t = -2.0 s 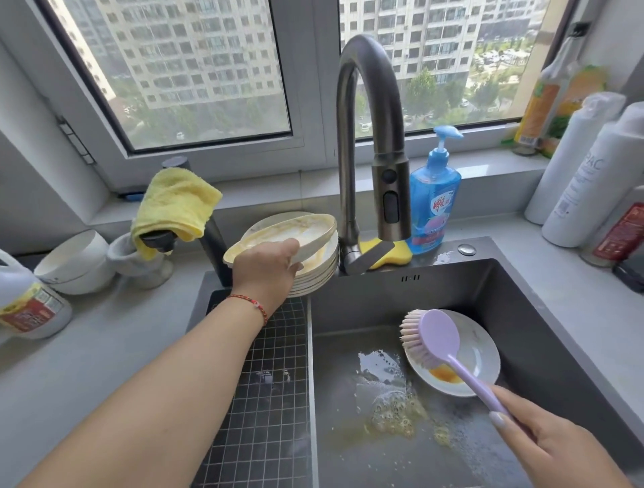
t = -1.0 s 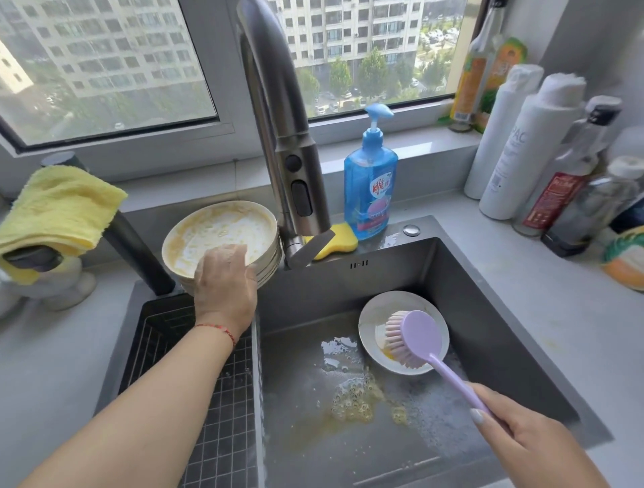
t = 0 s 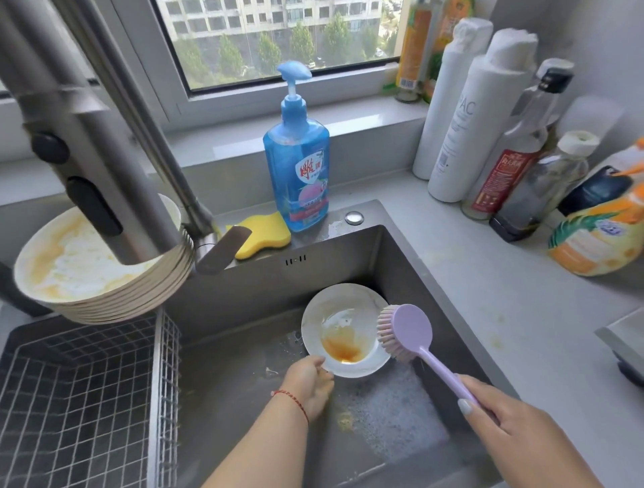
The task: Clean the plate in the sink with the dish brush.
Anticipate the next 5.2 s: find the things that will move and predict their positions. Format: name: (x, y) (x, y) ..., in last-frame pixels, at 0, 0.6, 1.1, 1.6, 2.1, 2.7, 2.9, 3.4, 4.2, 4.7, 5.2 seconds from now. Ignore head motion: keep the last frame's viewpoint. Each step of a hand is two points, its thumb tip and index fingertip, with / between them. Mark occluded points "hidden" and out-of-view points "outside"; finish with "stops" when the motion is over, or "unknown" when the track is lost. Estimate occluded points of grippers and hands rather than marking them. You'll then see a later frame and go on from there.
purple dish brush: (424, 353) (421, 355) (420, 355) (423, 353) (417, 358) (333, 362) (322, 451) (302, 443) (243, 371) (204, 472) outside
white plate: (347, 329) (347, 329) (346, 327) (348, 323) (346, 335) (307, 393) (260, 394) (224, 425) (239, 432) (234, 434) (202, 437)
left hand: (325, 362)/(331, 362) (323, 356)/(330, 359) (328, 348)/(324, 351) (332, 351)/(328, 346) (308, 332)/(310, 328) (242, 369)/(268, 362) (194, 375)/(219, 361) (155, 392)/(190, 378) (155, 395)/(202, 369) (134, 391)/(196, 368) (121, 394)/(162, 377)
right hand: (460, 389)/(445, 377) (454, 394)/(434, 378) (456, 393)/(441, 370) (453, 390)/(435, 369) (455, 411)/(423, 385) (371, 384)/(330, 347) (361, 459)/(337, 441) (337, 457)/(329, 444) (284, 399)/(249, 387) outside outside

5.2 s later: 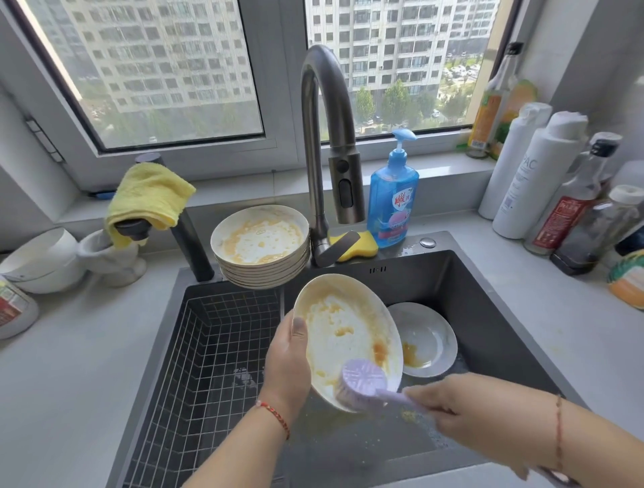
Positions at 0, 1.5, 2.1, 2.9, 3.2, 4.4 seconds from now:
purple dish brush: (385, 395) (410, 300) (423, 345) (338, 337) (402, 308) (405, 339)
white plate: (348, 342) (358, 330) (363, 355) (336, 348) (336, 343) (334, 317)
left hand: (298, 312)/(318, 309) (290, 312)/(319, 311) (371, 449)/(366, 397) (337, 350)/(320, 319) (336, 353)/(314, 337) (328, 336)/(299, 299)
right hand: (423, 402)/(403, 401) (413, 328)/(409, 346) (409, 375)/(406, 364) (370, 383)/(349, 352) (431, 328)/(411, 313) (370, 339)/(379, 349)

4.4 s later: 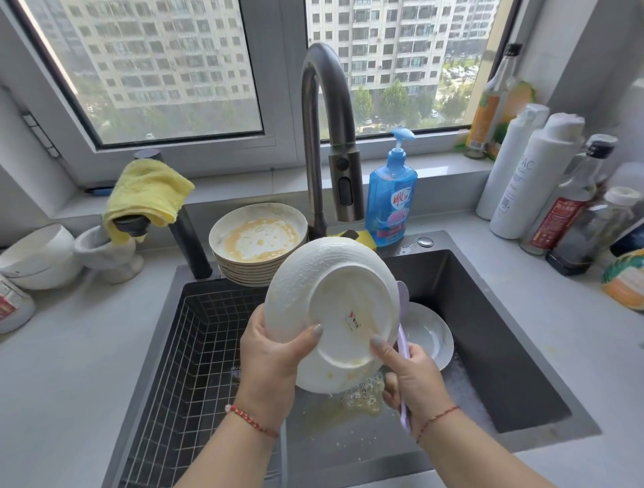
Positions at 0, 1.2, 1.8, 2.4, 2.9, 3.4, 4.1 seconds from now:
purple dish brush: (402, 337) (340, 296) (388, 324) (387, 305) (395, 317) (379, 276) (383, 300)
white plate: (332, 315) (318, 331) (313, 321) (310, 320) (320, 310) (339, 349) (319, 328)
left hand: (327, 333)/(297, 297) (315, 334)/(299, 314) (310, 337)/(289, 313) (312, 330)/(284, 296) (313, 319)/(285, 289) (329, 354)/(308, 318) (319, 339)/(299, 320)
right hand: (368, 337)/(377, 347) (368, 340)/(348, 298) (412, 338)/(385, 329) (406, 333)/(378, 317) (358, 328)/(377, 347) (375, 344)/(392, 304) (397, 327)/(377, 307)

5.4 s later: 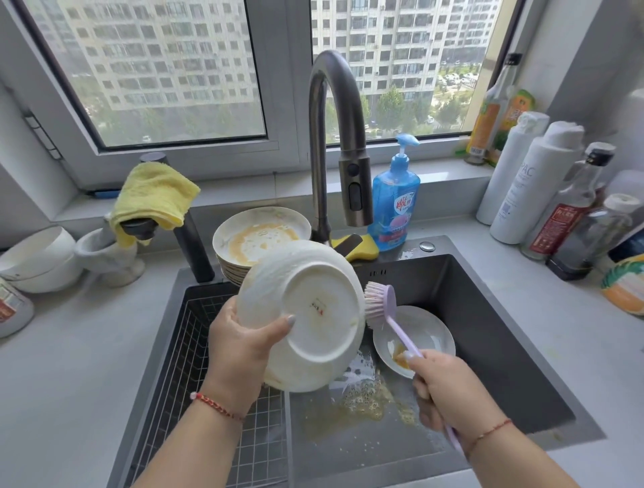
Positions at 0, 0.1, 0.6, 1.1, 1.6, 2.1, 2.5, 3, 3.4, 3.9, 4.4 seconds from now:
purple dish brush: (392, 323) (399, 322) (398, 298) (386, 284) (388, 324) (372, 295) (335, 297) (378, 306) (351, 346) (341, 319) (342, 304)
white plate: (302, 315) (303, 312) (323, 330) (336, 356) (310, 331) (314, 333) (311, 338) (299, 334) (282, 331) (275, 329) (270, 320)
left hand: (300, 322)/(271, 289) (297, 316)/(269, 288) (307, 341)/(285, 304) (325, 357)/(311, 313) (310, 342)/(290, 316) (315, 343)/(294, 322) (312, 340)/(293, 317) (301, 329)/(270, 306) (280, 323)/(257, 303) (274, 319)/(249, 300) (270, 314)/(247, 291)
right hand: (405, 362)/(407, 378) (388, 345)/(396, 367) (361, 340)/(393, 333) (379, 356)/(402, 318) (404, 337)/(392, 351) (398, 330)/(371, 324) (365, 341)/(339, 332) (399, 340)/(374, 326) (383, 380)/(365, 363) (371, 345)/(364, 346) (369, 332)/(359, 330)

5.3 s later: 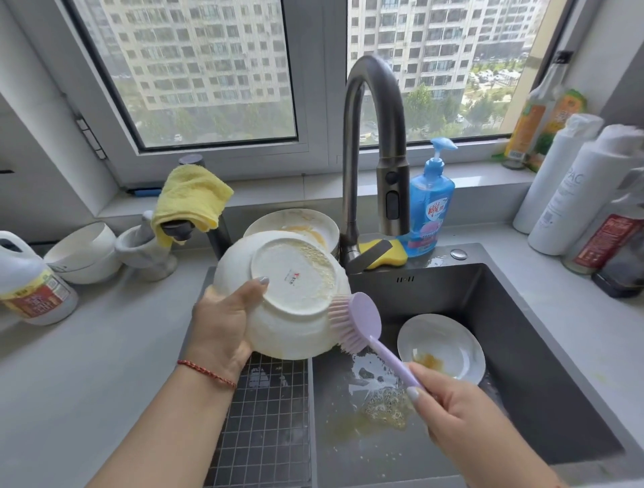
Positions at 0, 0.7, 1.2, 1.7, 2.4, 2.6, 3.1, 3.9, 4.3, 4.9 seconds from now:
purple dish brush: (374, 343) (413, 347) (428, 352) (447, 353) (478, 331) (490, 330) (496, 333) (432, 362) (366, 379) (379, 397)
white plate: (283, 295) (288, 235) stops
white plate: (441, 351) (441, 351) (441, 351) (441, 351) (441, 351) (441, 351) (446, 337) (396, 344) (368, 356) (362, 360)
left hand: (272, 279)/(255, 266) (289, 278)/(288, 260) (288, 280)/(289, 273) (304, 263)/(303, 273) (395, 364)/(387, 365) (403, 381)/(407, 375) (426, 366)/(428, 364) (353, 341)/(360, 343) (319, 340)/(331, 341) (313, 334)/(328, 342)
right hand: (405, 387)/(380, 378) (435, 390)/(415, 365) (449, 394)/(433, 367) (469, 396)/(451, 370) (503, 367)/(483, 346) (511, 367)/(493, 345) (517, 370)/(499, 347) (452, 376)/(438, 349) (391, 389)/(372, 385) (407, 394)/(394, 380)

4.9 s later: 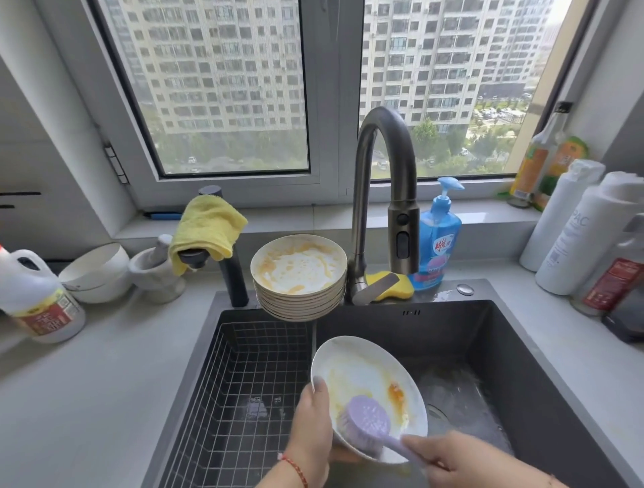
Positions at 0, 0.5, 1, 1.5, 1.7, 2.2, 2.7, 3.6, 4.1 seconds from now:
purple dish brush: (385, 439) (424, 435) (421, 386) (404, 370) (434, 397) (409, 372) (388, 401) (443, 437) (400, 370)
white plate: (368, 398) (374, 406) (383, 398) (395, 399) (389, 390) (398, 404) (396, 407) (391, 400) (408, 408)
left hand: (319, 367)/(333, 376) (323, 372)/(340, 378) (329, 363)/(344, 368) (339, 364)/(358, 369) (336, 356)/(353, 363) (341, 366)/(360, 375) (341, 367)/(359, 375) (350, 361)/(363, 365) (349, 369)/(363, 368)
right hand: (415, 437)/(401, 421) (445, 439)/(428, 428) (443, 394)/(412, 372) (425, 388)/(395, 384) (461, 406)/(424, 373) (436, 393)/(400, 375) (418, 421)/(397, 413) (490, 449)/(445, 433) (423, 395)/(391, 363)

